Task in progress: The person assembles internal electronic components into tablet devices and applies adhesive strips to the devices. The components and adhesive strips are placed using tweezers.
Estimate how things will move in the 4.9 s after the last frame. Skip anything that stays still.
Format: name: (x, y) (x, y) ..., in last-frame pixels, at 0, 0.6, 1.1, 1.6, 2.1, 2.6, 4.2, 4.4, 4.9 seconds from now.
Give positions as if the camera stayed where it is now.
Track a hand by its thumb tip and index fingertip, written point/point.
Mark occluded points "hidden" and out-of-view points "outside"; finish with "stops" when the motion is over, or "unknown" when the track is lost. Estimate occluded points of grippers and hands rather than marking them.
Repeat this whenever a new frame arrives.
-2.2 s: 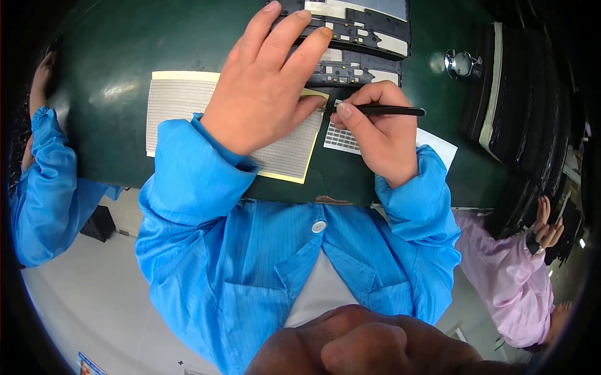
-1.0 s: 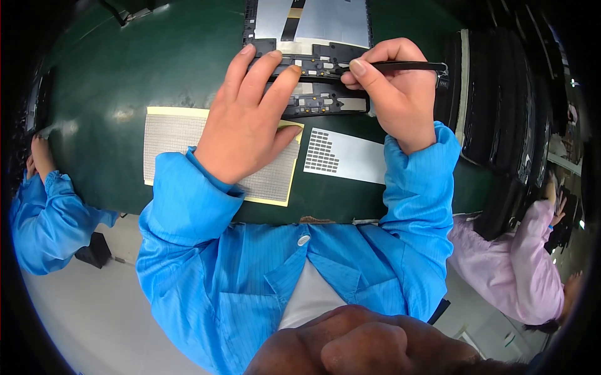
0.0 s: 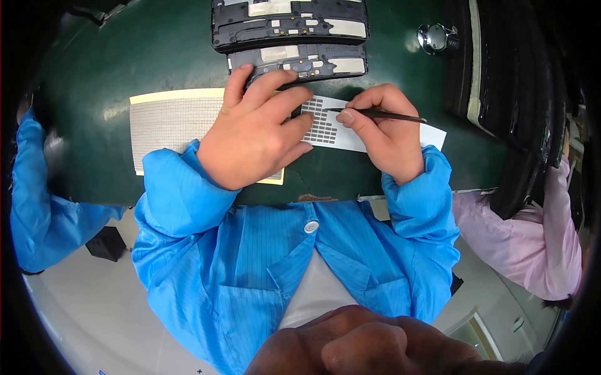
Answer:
black tweezers: (376, 113) (408, 41) (370, 24) (406, 13) (425, 37) (382, 105) (348, 98) (347, 98) (353, 48)
stack of black and silver tablets: (289, 14) (289, 14) (289, 14) outside (191, 60) (80, 104) stops
left hand: (296, 146)/(307, 121) (288, 118)/(295, 90) (273, 79)/(274, 42) (237, 26)/(217, 4) (146, 158)/(142, 110) (84, 138)/(91, 131) (260, 131)/(273, 114) (257, 131)/(273, 113) (259, 98)/(269, 80)
right hand: (346, 114)/(355, 107) (357, 39)/(369, 31) (319, 31)/(330, 23) outside (413, 30)/(413, 14) (349, 112)/(356, 101) (315, 104)/(325, 96) (313, 105)/(322, 97) (314, 58)/(324, 49)

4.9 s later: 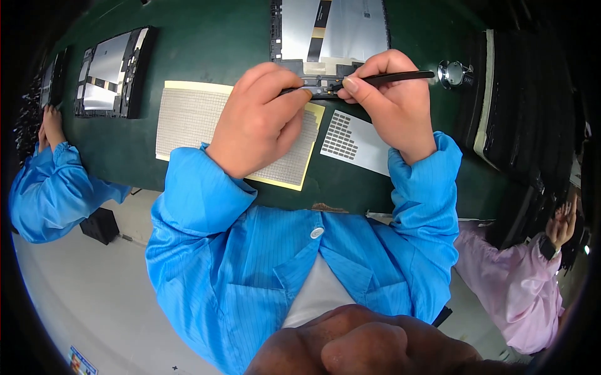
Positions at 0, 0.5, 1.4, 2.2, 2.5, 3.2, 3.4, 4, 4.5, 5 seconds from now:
black tweezers: (383, 79) (403, 100) (410, 89) (404, 88) (434, 85) (354, 101) (383, 94) (382, 87) (389, 71) (381, 72)
left hand: (293, 109)/(306, 94) (295, 109)/(318, 86) (300, 111)/(322, 92) (287, 96)/(280, 60) (289, 82)/(274, 49) (296, 83)/(283, 47) unknown
right hand: (349, 83)/(358, 75) (367, 98)/(378, 92) (380, 89)/(387, 84) (374, 87)/(384, 82) (401, 69)/(414, 66) (332, 103)/(339, 95) (345, 96)/(354, 87) (348, 92)/(354, 84) (355, 74)/(363, 69) (345, 79)/(354, 74)

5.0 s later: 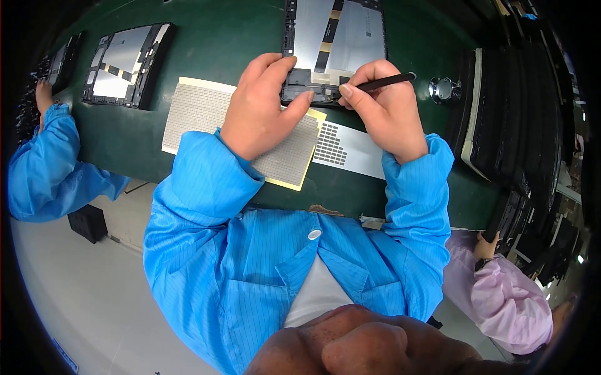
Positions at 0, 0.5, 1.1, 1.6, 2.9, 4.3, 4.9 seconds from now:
black tweezers: (376, 84) (374, 92) (414, 70) (403, 71) (375, 73) (525, 220) (409, 115)
stack of black and silver tablets: (334, 45) (334, 45) (339, 38) (139, 63) (120, 57) (128, 62) (128, 62)
stack of black and silver tablets: hidden hidden hidden hidden hidden (527, 110) (350, 36)
stack of black and silver tablets: hidden hidden hidden hidden hidden (508, 177) (343, 98)
left hand: (305, 95)/(293, 60) (305, 96)/(293, 61) (329, 53)/(318, 50) (131, 97)/(132, 84) (114, 85)/(113, 93) (460, 85)/(469, 45) (307, 64)/(302, 46)
right hand: (344, 90)/(352, 86) (341, 98)/(349, 93) (415, 60)/(410, 60) (398, 62)/(399, 60) (347, 71)/(355, 68) (516, 176)/(541, 187) (380, 102)/(399, 91)

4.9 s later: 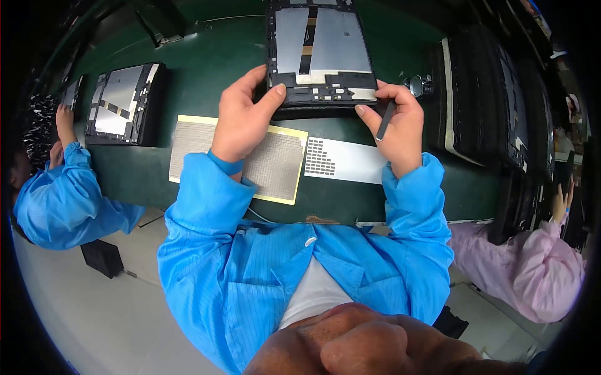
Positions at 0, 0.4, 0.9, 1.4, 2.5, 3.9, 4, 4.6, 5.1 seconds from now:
black tweezers: (388, 114) (384, 100) (380, 149) (375, 159) (364, 111) (386, 89) (366, 60) (358, 60) (369, 141)
stack of black and silver tablets: (317, 52) (320, 47) (321, 75) stops
stack of black and silver tablets: (319, 111) (331, 107) stops
left hand: (282, 86)/(277, 69) (284, 68)/(279, 55) (313, 165)/(322, 153) (313, 165)/(323, 150) (305, 134)/(316, 119) (295, 121)/(307, 105) (297, 113)/(306, 91) (297, 110)/(313, 87) (315, 137)/(327, 83)
right hand: (358, 108)/(374, 93) (362, 92)/(372, 75) (355, 157)/(359, 152) (347, 166)/(354, 161) (333, 115)/(339, 107) (357, 92)/(365, 86) (339, 68)/(346, 62) (326, 79)/(333, 71) (344, 150)/(351, 143)

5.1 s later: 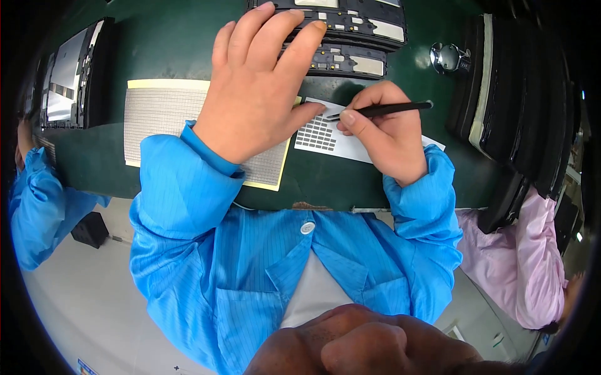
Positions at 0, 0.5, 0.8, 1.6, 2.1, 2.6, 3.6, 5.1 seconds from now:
black tweezers: (378, 110) (424, 82) (417, 22) (379, 116) (394, 105) (410, 24) (431, 68) (344, 93)
left hand: (306, 96)/(333, 26) (299, 99)/(318, 25) (300, 103)/(320, 28) (303, 96)/(328, 25) (301, 97)/(320, 25) (298, 101)/(316, 25) (298, 97)/(315, 24) unknown
right hand: (345, 117)/(355, 108) (386, 77)/(397, 73) (365, 23)/(376, 17) (348, 118)/(354, 108) (366, 103)/(372, 98) (369, 21)/(374, 16) (385, 57)/(409, 43) (312, 102)/(319, 96)

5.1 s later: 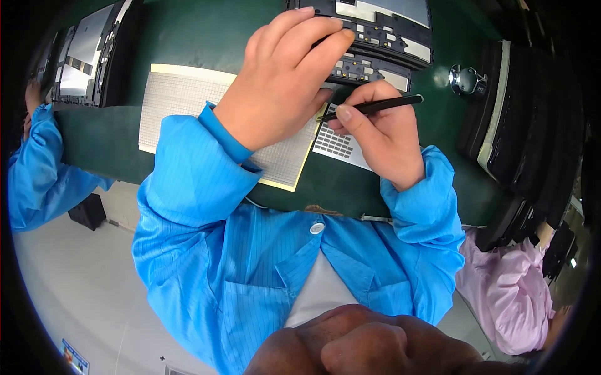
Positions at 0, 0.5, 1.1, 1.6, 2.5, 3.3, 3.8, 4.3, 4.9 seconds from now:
black tweezers: (372, 107) (446, 83) (452, 40) (449, 61) (464, 62) (428, 47) (419, 50) (451, 47) (376, 90)
stack of black and silver tablets: (368, 21) (368, 21) (368, 21) (368, 21) outside (151, 24) (96, 55) (98, 50) (98, 50)
right hand: (341, 111)/(348, 106) (418, 74)/(422, 70) (416, 36)/(419, 32) (408, 53)/(414, 47) (448, 33)/(443, 22) (415, 39)/(408, 21) (402, 40)/(397, 24) (431, 28)/(429, 26) (344, 92)/(352, 85)

